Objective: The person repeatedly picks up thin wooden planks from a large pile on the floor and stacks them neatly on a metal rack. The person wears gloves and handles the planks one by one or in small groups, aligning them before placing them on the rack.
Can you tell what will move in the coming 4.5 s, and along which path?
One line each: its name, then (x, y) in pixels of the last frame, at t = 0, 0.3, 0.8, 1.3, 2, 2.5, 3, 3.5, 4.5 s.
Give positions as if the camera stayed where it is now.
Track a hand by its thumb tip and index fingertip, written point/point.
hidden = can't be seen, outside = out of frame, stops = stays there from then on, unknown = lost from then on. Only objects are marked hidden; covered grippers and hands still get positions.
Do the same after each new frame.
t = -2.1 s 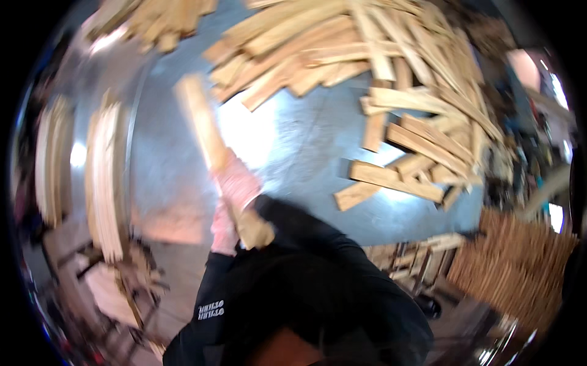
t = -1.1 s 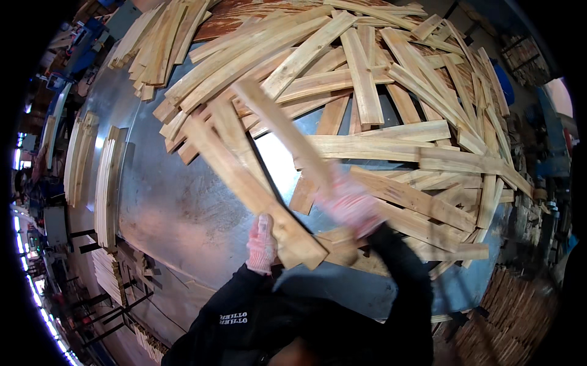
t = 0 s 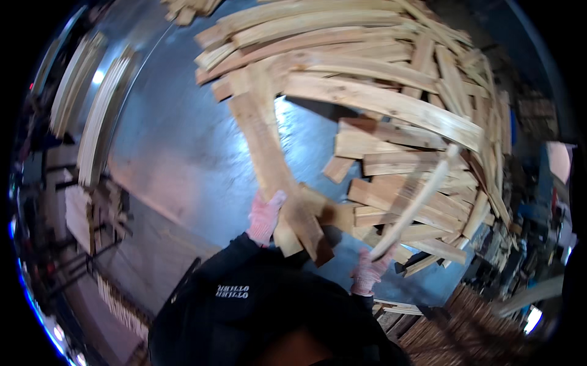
bundle of wooden planks: (273, 169) (269, 173) (262, 170) (261, 164) (246, 157) (158, 134) (169, 144) (160, 152) (126, 128)
tan wooden plank: (277, 178) (273, 181) (266, 173) hidden hidden hidden hidden hidden hidden
pale wooden plank: (422, 199) (403, 250) (392, 146) stops
knotted pale wooden plank: (385, 103) (385, 103) (385, 103) (264, 162) (239, 149) hidden hidden hidden hidden
reddish wooden plank: hidden hidden hidden (475, 145) (441, 105) (229, 124) (155, 147) hidden hidden
broad wooden plank: hidden hidden hidden (95, 131) (95, 131) (95, 131) (95, 131) (95, 131) (61, 148)
left hand: (283, 193)/(279, 185) (277, 194)/(271, 186) (269, 189)/(268, 183) (258, 189)/(262, 183) (273, 204)/(249, 175) (167, 169)/(145, 160) (176, 183)/(149, 161) (144, 170)/(157, 160) (67, 163)/(69, 147)
right hand: (362, 251)/(396, 242) (386, 313)/(404, 305) (306, 220)/(315, 186) (282, 198)/(286, 187) (437, 127)/(448, 131) (245, 194)/(253, 185) (182, 199)/(187, 185) (163, 161)/(172, 155) (113, 155)/(141, 132)

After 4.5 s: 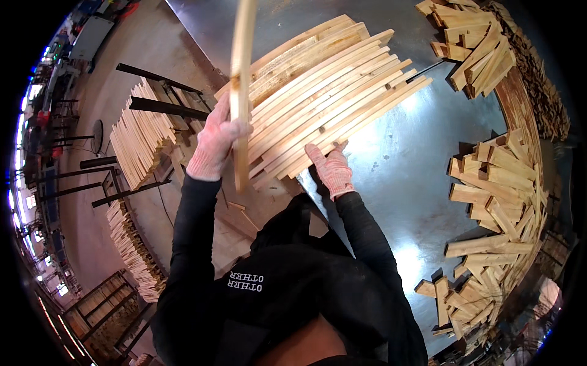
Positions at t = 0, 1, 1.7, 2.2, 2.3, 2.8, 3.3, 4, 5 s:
bundle of wooden planks: (335, 124) (333, 97) stops
pale wooden plank: (478, 260) (478, 260) (478, 260) (478, 260) (478, 260) (478, 260) (482, 254) (439, 234) hidden
broad wooden plank: (241, 87) (455, 277) (427, 356) (383, 357) (393, 349) hidden hidden hidden hidden
yellowish wooden plank: hidden (379, 118) hidden hidden hidden (365, 123) stops
bundle of wooden planks: hidden hidden hidden hidden hidden (436, 263) (449, 252) (446, 249) (435, 212)
light wooden plank: hidden hidden hidden hidden hidden hidden hidden (484, 267) (474, 257)
left hand: (242, 123)/(244, 89) (334, 152)/(323, 125) (413, 190)/(421, 164) (433, 226)/(431, 214) (440, 245)/(432, 235) (431, 270)/(431, 264) (441, 269)/(442, 259) (433, 274)/(433, 263) (390, 268)/(380, 258)
right hand: (306, 148)/(348, 142) (409, 310)/(416, 310) (404, 348)/(401, 345) (378, 349)/(374, 348) (384, 344)/(381, 344) (445, 337)/(456, 337) (489, 252)/(498, 261) (463, 265)/(480, 268) (496, 246)/(487, 235)

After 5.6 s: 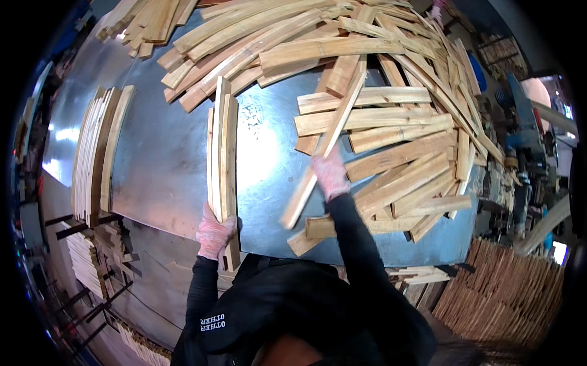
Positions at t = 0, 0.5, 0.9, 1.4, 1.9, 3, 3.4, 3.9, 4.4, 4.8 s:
bundle of wooden planks: (223, 169) (235, 168) (236, 157) (228, 167) (219, 163) (217, 167) (221, 174) (223, 178) (166, 154) (194, 186)
knotted wooden plank: (328, 142) (251, 161) (260, 138) hidden hidden hidden hidden hidden hidden hidden
golden wooden plank: (330, 49) (330, 49) (327, 49) (261, 166) (240, 162) hidden hidden hidden hidden hidden
brown wooden plank: hidden hidden hidden hidden hidden (303, 100) (270, 168) (237, 177) hidden hidden
left hand: (233, 217)/(208, 201) (246, 223)/(207, 206) (265, 224)/(230, 203) (244, 220)/(207, 200) (239, 231)/(207, 208) (236, 231)/(201, 214) (238, 218)/(201, 204) (218, 168)/(202, 145) (143, 139)/(157, 111) (180, 209)/(173, 188)
right hand: (311, 157)/(326, 145) (271, 123)/(282, 118) (310, 63)/(336, 50) (261, 193)/(263, 177) (371, 87)/(397, 84) (342, 112)/(338, 102) (266, 181)/(274, 176) (221, 156)/(240, 133) (176, 116)/(182, 91) (189, 214)/(212, 181)

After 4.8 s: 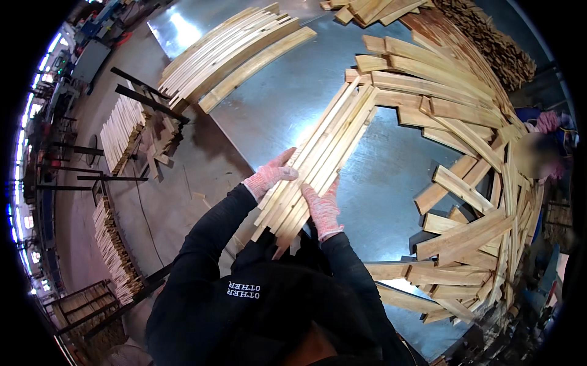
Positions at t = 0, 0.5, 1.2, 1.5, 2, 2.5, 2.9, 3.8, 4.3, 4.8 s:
bundle of wooden planks: (316, 163) (288, 130) (256, 93) (259, 83) (246, 81) (237, 75) (237, 75) (237, 75) (237, 75) hidden
yellowish wooden plank: hidden hidden hidden hidden (255, 82) (201, 42) (121, 106) (130, 116) hidden hidden
left hand: (296, 173)/(294, 148) (249, 98)/(240, 81) (205, 112)/(204, 102) (217, 108)/(208, 82) (235, 116)/(226, 87) (174, 91)/(177, 79) (118, 104)/(134, 98) (145, 111)/(144, 111) (227, 138)/(238, 130) (387, 118)/(407, 92)
right hand: (303, 184)/(337, 172) (259, 147)/(302, 147) (233, 109)/(272, 104) (228, 103)/(257, 96) (303, 33)/(320, 25) outside (194, 119)/(196, 93) (237, 109)/(251, 112) (331, 139)/(345, 130) (416, 245)/(434, 255)

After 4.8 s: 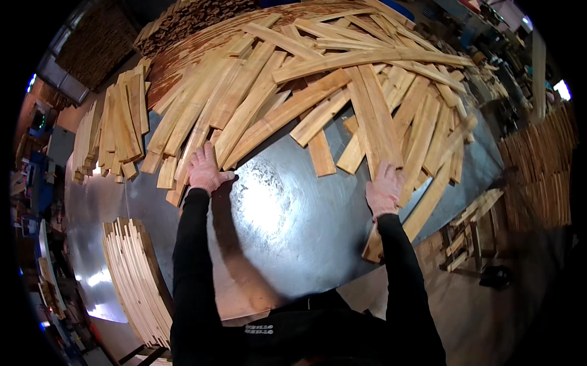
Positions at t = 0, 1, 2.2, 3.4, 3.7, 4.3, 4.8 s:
bundle of wooden planks: (204, 133) (302, 118) (342, 154) (304, 195) (298, 202) (266, 212) (259, 231)
tan wooden plank: hidden (325, 129) (327, 158) (286, 199) (294, 207) hidden hidden
pale wooden plank: hidden hidden (410, 147) (286, 185) (288, 189) hidden hidden
tan wooden plank: hidden hidden (377, 106) (377, 106) (278, 173) (264, 203) hidden
left hand: (228, 178)/(207, 148) (283, 152)/(295, 152) (329, 165)/(321, 168) (301, 211)/(287, 208) (308, 208)/(289, 206) (286, 229)/(239, 235) (282, 262)/(241, 256)
right hand: (368, 181)/(386, 162) (332, 153)/(328, 150) (398, 140)/(413, 118) (349, 245)/(332, 232) (327, 151)/(311, 132) (295, 246)/(285, 213) (359, 129)/(389, 112)

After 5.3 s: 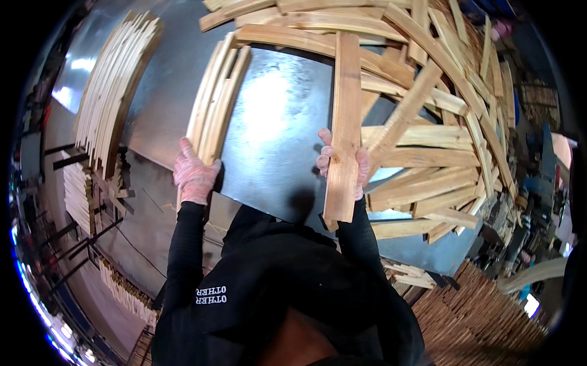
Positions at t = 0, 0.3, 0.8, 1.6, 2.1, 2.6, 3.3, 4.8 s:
bundle of wooden planks: (211, 114) (191, 118) (175, 125) (170, 109) (129, 77) (117, 77) (112, 67) (112, 67)
pinkish wooden plank: (345, 128) (284, 118) (206, 142) (178, 103) hidden hidden hidden hidden
long brown wooden plank: hidden hidden (330, 23) (330, 23) (330, 23) (281, 37) (236, 88) (208, 109)
tan wooden plank: hidden hidden hidden hidden hidden outside (373, 3) (203, 106)
left hand: (217, 163)/(182, 140) (200, 161)/(168, 134) (195, 145)/(164, 128) (163, 130)/(179, 124) (117, 118)/(119, 112) (112, 126)/(97, 106) (230, 134)/(237, 125) (208, 125)/(224, 114)
right hand: (359, 155)/(330, 129) (306, 143)/(284, 125) (206, 163)/(226, 140) (182, 127)/(198, 107) (129, 125)/(153, 96) (169, 57)/(164, 34) (369, 18)/(384, 7) (355, 38)/(372, 11)

